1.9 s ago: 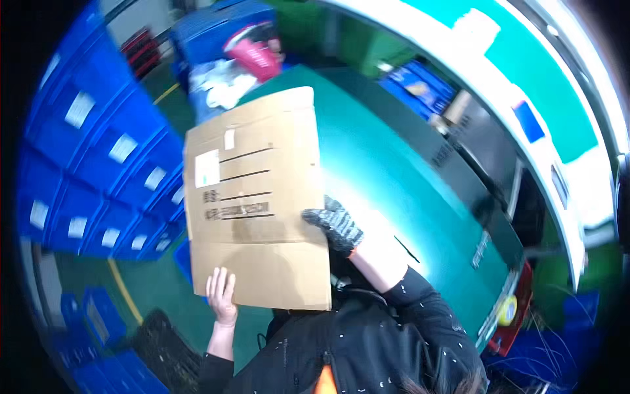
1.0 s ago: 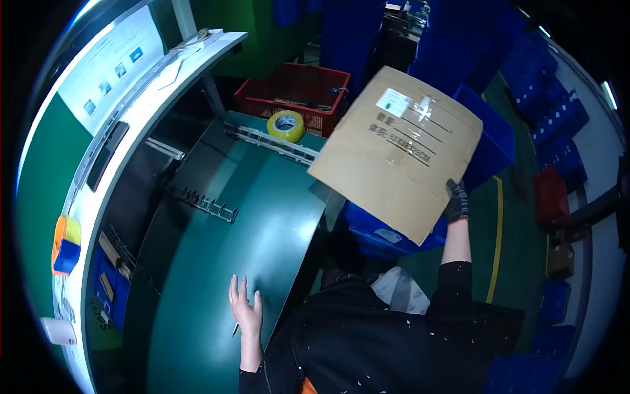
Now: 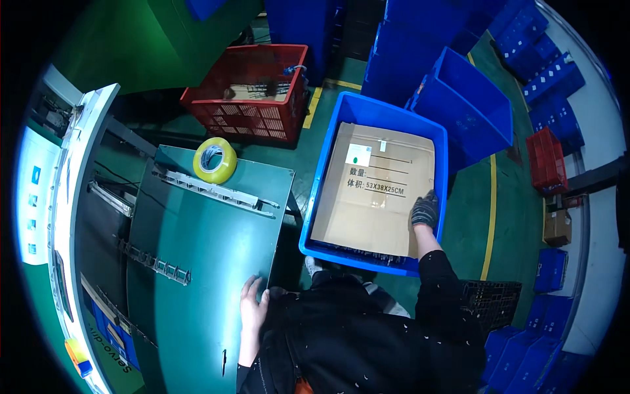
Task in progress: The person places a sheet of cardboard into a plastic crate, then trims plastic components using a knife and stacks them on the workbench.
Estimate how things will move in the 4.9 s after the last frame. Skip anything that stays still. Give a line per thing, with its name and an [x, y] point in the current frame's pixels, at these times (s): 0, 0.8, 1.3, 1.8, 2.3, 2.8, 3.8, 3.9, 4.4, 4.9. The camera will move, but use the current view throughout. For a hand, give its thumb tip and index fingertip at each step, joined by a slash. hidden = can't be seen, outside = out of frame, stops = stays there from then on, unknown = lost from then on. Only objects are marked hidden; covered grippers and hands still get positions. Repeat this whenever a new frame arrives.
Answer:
printed cardboard sheet: [376, 189] [369, 188] [369, 187] [375, 209] stops
slim trimming knife: [223, 362] [223, 362] [223, 362] [223, 362] [238, 376] [221, 331] [236, 293] [229, 294] [233, 303] [198, 292]
long gray plastic rack: [124, 315] [124, 315] [124, 315] [124, 315] [124, 315] [124, 319] [179, 317] [187, 325] [194, 332] [177, 341]
long gray plastic rack: [153, 261] [153, 261] [153, 261] [153, 261] [153, 261] [153, 261] [191, 309] [210, 326] stops
left hand: [266, 292]/[259, 280] [260, 295]/[254, 284] [255, 296]/[250, 287] [238, 350]/[230, 342] [177, 376]/[169, 374] [150, 335]/[144, 331] [222, 342]/[212, 328] [219, 353]/[215, 342] [189, 330]/[191, 334] [185, 356]/[184, 355]
right hand: [419, 199]/[430, 190] [385, 182]/[398, 171] [385, 195]/[398, 190] [236, 335]/[230, 331] [219, 390]/[211, 387] [211, 348]/[212, 343] [227, 309]/[227, 307] [222, 309]/[222, 308] [227, 320]/[229, 321] [183, 312]/[185, 313]

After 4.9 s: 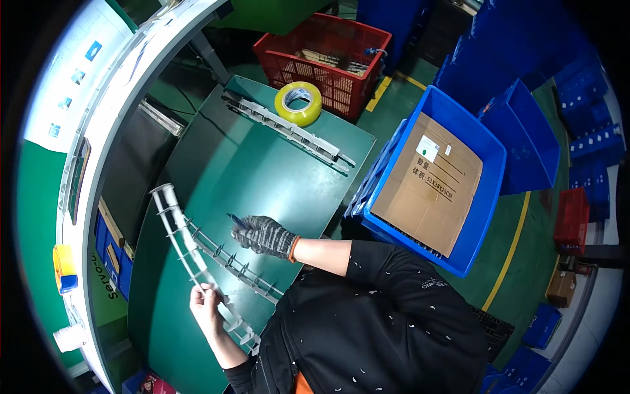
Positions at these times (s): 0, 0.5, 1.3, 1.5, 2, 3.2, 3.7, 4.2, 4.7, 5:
slim trimming knife: [240, 223] [235, 254] [230, 297] [228, 297] [238, 310] [241, 321] [241, 308] [226, 297] hidden hidden
long gray plastic rack: [199, 271] [232, 282] [220, 341] [219, 340] [218, 345] [220, 343] [220, 346] [221, 339] [213, 317] [217, 316]
left hand: [210, 289]/[209, 288] [206, 309]/[221, 306] [205, 355]/[209, 342] [203, 353]/[209, 342] [205, 355]/[212, 351] [201, 358]/[213, 346] [200, 360]/[212, 347] [208, 353]/[214, 345] [212, 362]/[215, 349] [210, 363]/[212, 348]
right hand: [234, 231]/[235, 234] [214, 241]/[218, 245] [205, 324]/[210, 323] [203, 323]/[206, 321] [209, 339]/[213, 336] [216, 344]/[216, 341] [212, 337]/[217, 335] [197, 327]/[202, 328] [173, 297]/[171, 304] [207, 330]/[210, 327]

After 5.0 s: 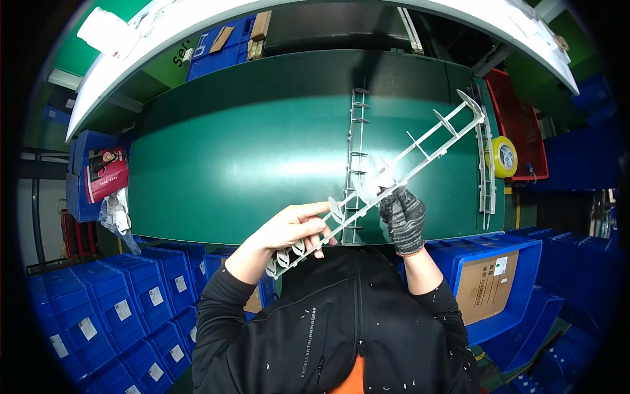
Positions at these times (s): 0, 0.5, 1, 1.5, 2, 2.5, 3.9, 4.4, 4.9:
slim trimming knife: hidden hidden [369, 197] [375, 189] [433, 167] [407, 156] [388, 182] [387, 157] [327, 209]
long gray plastic rack: [376, 187] [377, 187] [351, 184] [361, 171] [367, 169] [365, 170] [354, 166] [374, 159] [336, 155]
left hand: [323, 222]/[336, 208] [325, 221]/[338, 207] [337, 221]/[339, 217] [338, 220]/[335, 211] [334, 221]/[332, 210] [343, 211]/[343, 199] [339, 195]/[337, 200] [345, 211]/[348, 196] [289, 182]/[314, 186]
right hand: [391, 195]/[384, 193] [379, 196]/[374, 191] [379, 203]/[378, 206] [377, 204]/[377, 196] [417, 172]/[418, 174] [392, 162]/[390, 171] [390, 187]/[380, 201] [373, 168]/[365, 169] [335, 209]/[336, 206]

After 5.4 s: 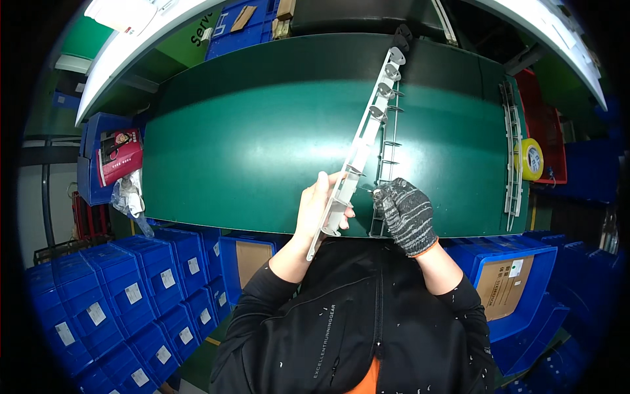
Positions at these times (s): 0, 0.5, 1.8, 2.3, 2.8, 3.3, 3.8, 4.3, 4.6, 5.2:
slim trimming knife: [375, 193] [368, 193] hidden hidden [393, 214] [392, 219] [443, 207] [402, 217] [407, 216] [422, 207]
long gray plastic rack: [364, 144] [368, 141] [350, 130] stops
long gray plastic rack: [388, 153] [388, 153] [414, 106] [376, 158] [341, 229] [339, 235] [339, 241] [346, 237] [348, 234] [353, 233]
left hand: [318, 171]/[347, 176] [323, 166]/[350, 170] [412, 96]/[411, 87] outside [384, 189]/[387, 198] [384, 197]/[388, 207] [390, 201]/[392, 211] [397, 203]/[398, 210] [400, 201]/[400, 208] [404, 196]/[404, 200]
right hand: [379, 198]/[379, 194] [373, 197]/[382, 193] [466, 209]/[473, 195] [494, 193]/[483, 197] [400, 228]/[398, 217] [396, 232]/[394, 225] [437, 219]/[440, 208] [403, 234]/[401, 220] [406, 233]/[405, 219] [420, 221]/[417, 219]

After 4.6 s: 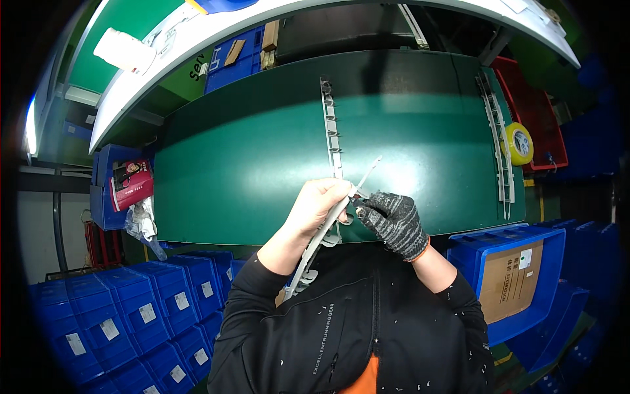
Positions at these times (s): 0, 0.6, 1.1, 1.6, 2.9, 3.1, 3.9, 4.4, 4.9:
slim trimming knife: [359, 200] [374, 191] [396, 173] [413, 159] [372, 178] [375, 176] [387, 168] [393, 152] [401, 157]
long gray plastic rack: [324, 229] [330, 227] [337, 191] hidden [344, 183] [347, 182] [346, 179] [357, 180] [364, 183]
left hand: [349, 186]/[355, 195] [352, 182]/[358, 188] [340, 172]/[339, 170] unknown
right hand: [360, 214]/[359, 203] [372, 203]/[372, 203] [392, 181]/[386, 182] [403, 151]/[392, 158] [379, 188]/[383, 187] [386, 182]/[389, 184] [393, 177]/[395, 178] [404, 162]/[398, 163] [411, 167]/[405, 168]

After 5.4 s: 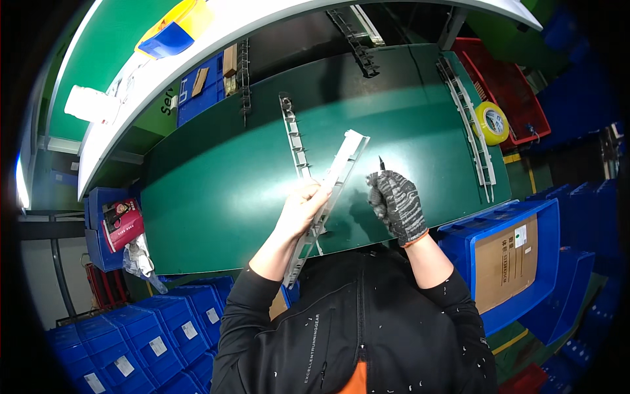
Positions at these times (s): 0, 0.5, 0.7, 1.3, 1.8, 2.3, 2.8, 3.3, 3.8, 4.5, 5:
slim trimming knife: [382, 167] [437, 169] [419, 179] [362, 207] [369, 205] hidden hidden hidden hidden [344, 193] [354, 200]
long gray plastic rack: [301, 163] [301, 163] [301, 163] [301, 163] [301, 163] [301, 163] [301, 163] [221, 204] [169, 238] [316, 184] [326, 188]
long gray plastic rack: [317, 212] [379, 168] [363, 149] [376, 161] [378, 153] [395, 142] [377, 156] [342, 168] [243, 249] [325, 185] [332, 191]
left hand: [330, 191]/[323, 206] [305, 220]/[310, 221] [305, 212]/[308, 226] [336, 209]/[345, 221] [351, 205]/[357, 213] [377, 209]/[376, 204] [320, 216]/[305, 205] [239, 251]/[235, 247] [213, 280]/[204, 276] [298, 217]/[303, 202] [312, 217]/[319, 206]
right hand: [376, 176]/[369, 184] [458, 118]/[450, 117] [423, 146]/[414, 145] [371, 218]/[368, 216] [375, 217]/[373, 218] [380, 194]/[388, 173] [387, 198]/[391, 183] [353, 202]/[357, 190] [271, 250]/[270, 244] [336, 210]/[337, 204] [344, 216]/[342, 211]

